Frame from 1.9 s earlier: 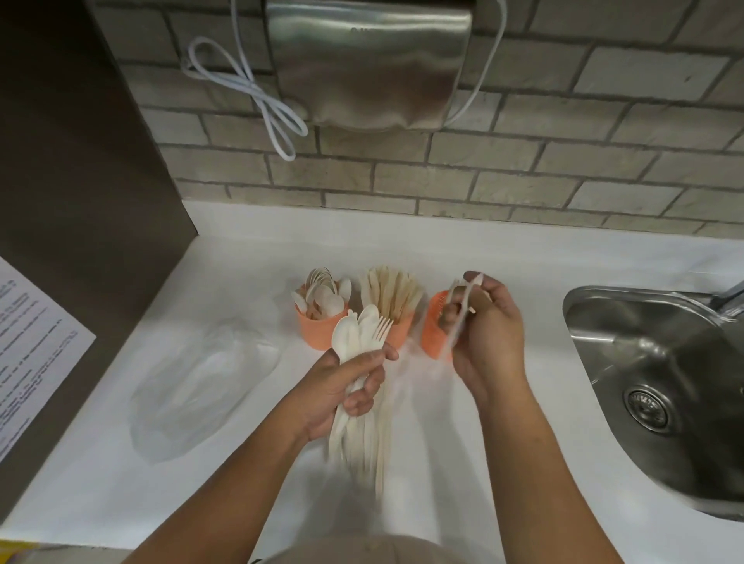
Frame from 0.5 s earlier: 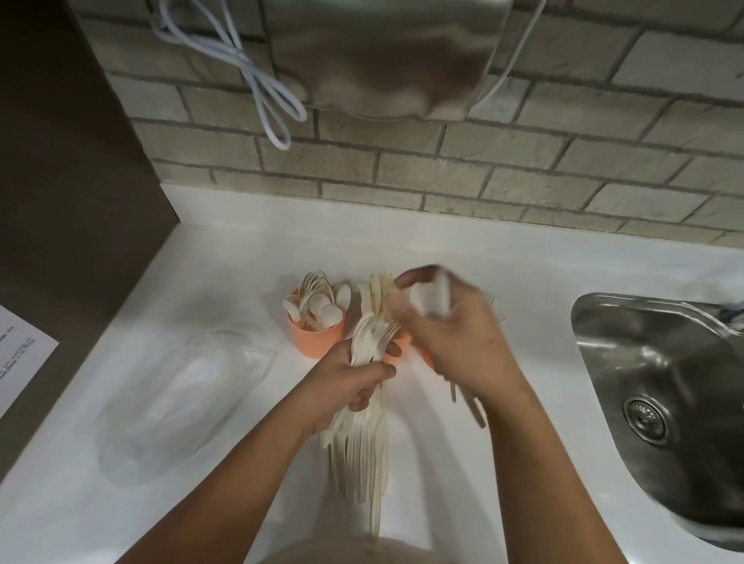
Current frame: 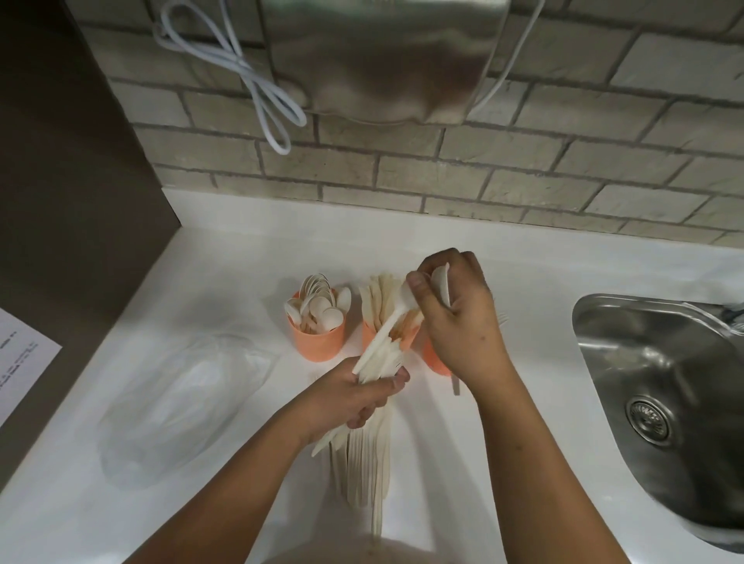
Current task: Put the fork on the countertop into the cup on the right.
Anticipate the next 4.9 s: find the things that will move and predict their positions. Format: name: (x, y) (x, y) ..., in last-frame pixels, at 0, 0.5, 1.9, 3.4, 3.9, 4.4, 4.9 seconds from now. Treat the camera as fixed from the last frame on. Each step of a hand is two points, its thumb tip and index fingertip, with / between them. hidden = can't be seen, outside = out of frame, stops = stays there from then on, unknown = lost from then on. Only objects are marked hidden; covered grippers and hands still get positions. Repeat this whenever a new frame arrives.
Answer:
bundle of cream plastic cutlery: (364, 390) (318, 400) (263, 382) (318, 404) (354, 384) (349, 399) (318, 401)
pair of white plastic spoons: (442, 314) (396, 288) (331, 280) hidden hidden hidden hidden
white plastic fork: hidden hidden hidden (423, 303) (464, 317) hidden hidden
white plastic spoon: hidden hidden hidden (326, 380) (371, 348) (371, 359) (351, 344)
left hand: (406, 379)/(405, 378) (359, 383)/(346, 394) (293, 343)/(298, 354) (343, 356)/(350, 373) (385, 333)/(401, 338) (373, 343)/(390, 359) (346, 351)/(360, 357)
right hand: (416, 274)/(420, 278) (392, 244)/(387, 242) (322, 275)/(331, 295) (479, 274)/(472, 268) (485, 313)/(474, 296) (390, 324)/(387, 315) (371, 314)/(361, 311)

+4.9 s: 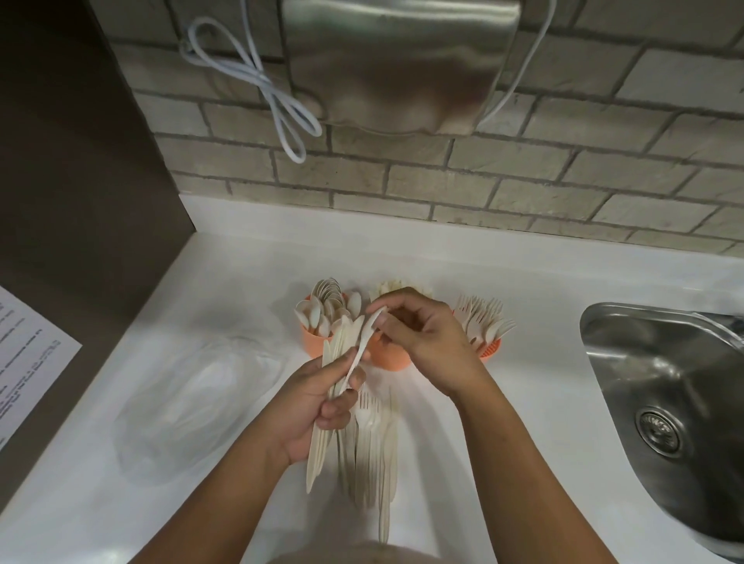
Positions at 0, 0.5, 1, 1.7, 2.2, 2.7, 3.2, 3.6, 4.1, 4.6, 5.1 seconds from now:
bundle of cream plastic cutlery: (329, 401) (292, 386) (309, 384) (326, 324) (398, 327) (422, 312) (413, 309) (406, 313) hidden hidden hidden
white plastic spoon: (362, 347) (346, 307) hidden hidden hidden hidden hidden hidden hidden hidden hidden
left hand: (357, 352)/(370, 360) (308, 341)/(323, 340) (323, 347)/(329, 360) (344, 271)/(332, 319) (417, 330)/(407, 344) (408, 335)/(409, 337) (409, 309)/(404, 294) (395, 297)/(402, 279) (395, 279)/(405, 259) (360, 446)/(317, 420) (329, 437)/(317, 448)
right hand: (382, 317)/(372, 314) (372, 284)/(362, 272) (359, 319)/(344, 305) (400, 331)/(360, 337) (415, 312)/(394, 318) (427, 290)/(426, 311) (422, 291)/(423, 284) (410, 323)/(408, 307) (430, 304)/(427, 276) (380, 447)/(410, 472) (385, 456)/(403, 463)

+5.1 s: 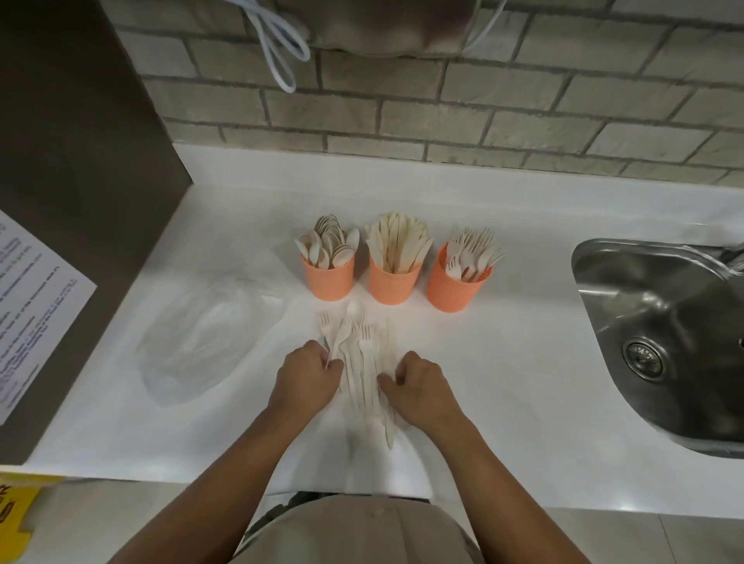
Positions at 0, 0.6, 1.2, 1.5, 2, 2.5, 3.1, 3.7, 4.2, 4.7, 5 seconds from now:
bunch of white plastic forks: (345, 358) (306, 367) (303, 368) (309, 373) (283, 375) (275, 384) (270, 375) (284, 369) (298, 346) (348, 337) (400, 342)
left hand: (333, 360)/(324, 369) (313, 353)/(309, 365) (322, 360)/(318, 370) (315, 350)/(313, 373) (293, 356)/(305, 371) (287, 364)/(291, 377) (286, 348)/(301, 360) (293, 327)/(306, 338) (329, 330)/(328, 344) (358, 320)/(367, 309) (415, 332)/(413, 355)
right hand: (386, 374)/(402, 380) (349, 355)/(365, 356) (335, 366)/(339, 375) (318, 365)/(328, 396) (344, 367)/(347, 352) (331, 367)/(340, 362) (310, 368)/(315, 384) (308, 370)/(323, 389) (350, 334)/(347, 356) (362, 330)/(370, 337) (402, 309)/(377, 319)

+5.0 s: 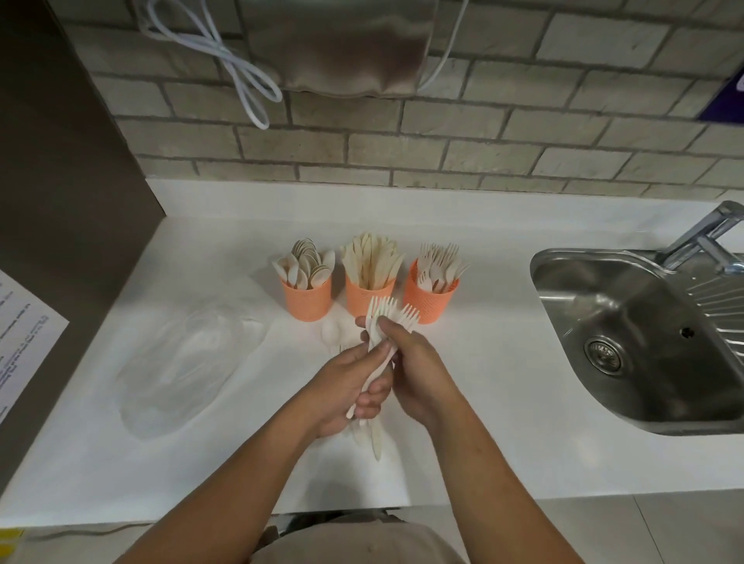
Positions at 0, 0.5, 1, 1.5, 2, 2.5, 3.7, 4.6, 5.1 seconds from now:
bunch of white plastic forks: (379, 349) (483, 234) (438, 256) (434, 272) hidden hidden hidden hidden hidden
white plastic spoon: (334, 344) (334, 344) (334, 344) (334, 344) (334, 344) (328, 343) (329, 342) (372, 353) (353, 330)
white plastic spoon: hidden hidden hidden hidden hidden (341, 356) (422, 377) (392, 352) (375, 340)
left hand: (393, 340)/(393, 363) (408, 325)/(402, 324) (370, 360)/(354, 348) (355, 374)/(330, 355) (338, 387)/(329, 386) (321, 378)/(319, 386) (337, 365)/(332, 367) (379, 376)/(393, 360) (353, 342)/(371, 345)
right hand: (379, 320)/(357, 332) (494, 206)/(473, 223) (431, 244)/(430, 223) (440, 260)/(432, 246) (388, 377)/(386, 360) (400, 391)/(393, 382) (417, 391)/(418, 390) (392, 358)/(385, 345) (374, 349)/(373, 337)

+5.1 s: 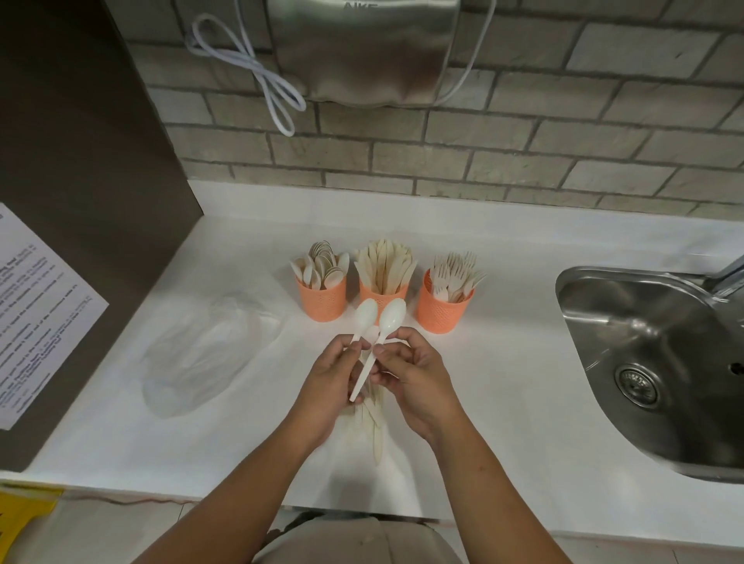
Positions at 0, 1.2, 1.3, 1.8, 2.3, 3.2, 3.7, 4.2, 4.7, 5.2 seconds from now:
white plastic spoon: (360, 333) (319, 253) (316, 259) (330, 255) (330, 253) hidden hidden hidden hidden hidden
white plastic spoon: (379, 343) (327, 254) (327, 259) (338, 255) (339, 254) hidden hidden hidden hidden hidden
small bunch of white plastic forks: (356, 382) (356, 382) (356, 382) (356, 382) (356, 382) (356, 382) (356, 382) (357, 373) (354, 325) (317, 365)
small bunch of cream plastic knives: (374, 419) (374, 419) (374, 419) (374, 419) (374, 419) (374, 419) (374, 419) (374, 419) (374, 419) (375, 399)
left hand: (357, 343)/(374, 348) (310, 300)/(315, 287) (314, 295)/(314, 290) (324, 276)/(316, 290) (324, 268)/(317, 289) (305, 276)/(314, 269) (348, 358)/(331, 331) (353, 359)/(347, 340) (354, 332)/(347, 348) (323, 348)/(342, 360)
right hand: (376, 351)/(377, 340) (330, 222)/(324, 221) (326, 228)/(321, 228) (346, 222)/(342, 218) (347, 220)/(345, 215) (343, 275)/(337, 275) (374, 359)/(383, 358) (361, 357)/(371, 368) (358, 315)/(365, 325) (364, 381)/(395, 383)

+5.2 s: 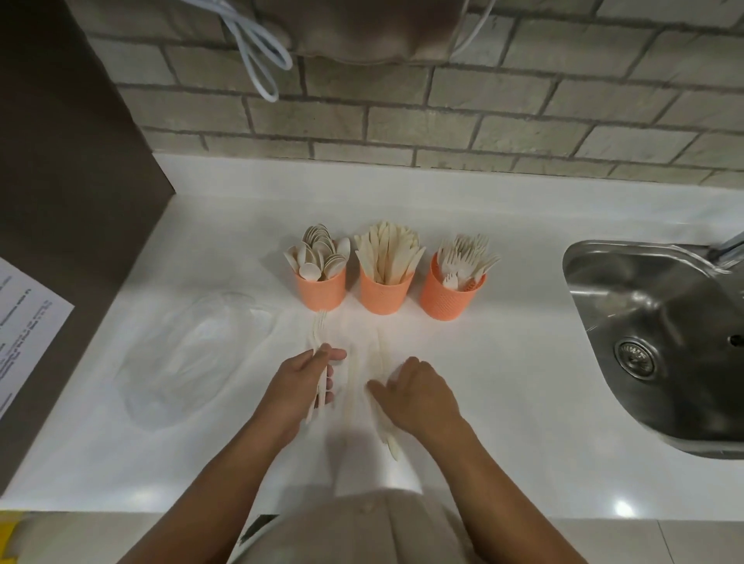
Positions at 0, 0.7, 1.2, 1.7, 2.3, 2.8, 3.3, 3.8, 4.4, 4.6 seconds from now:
small bunch of white plastic forks: (320, 366) (308, 399) (304, 408) (313, 404) (331, 412) (356, 384) (347, 258) (410, 316) (338, 307) (343, 309)
small bunch of cream plastic knives: (382, 395) (349, 384) (347, 387) (344, 392) (390, 343) (451, 320) (425, 350) (428, 386) (403, 399) (406, 386)
left hand: (325, 346)/(346, 358) (312, 371)/(330, 389) (304, 381)/(323, 397) (312, 381)/(330, 398) (338, 371)/(349, 397) (361, 344)/(370, 372) (387, 272)/(389, 274) (426, 328)/(405, 344) (371, 325)/(357, 344) (372, 321)/(356, 345)
right hand: (371, 378)/(403, 377) (362, 400)/(360, 383) (365, 398)/(367, 374) (364, 401)/(363, 381) (388, 356)/(388, 346) (407, 297)/(418, 339) (381, 372)/(423, 380) (378, 402)/(420, 411) (392, 383)/(390, 387) (409, 355)/(387, 391)

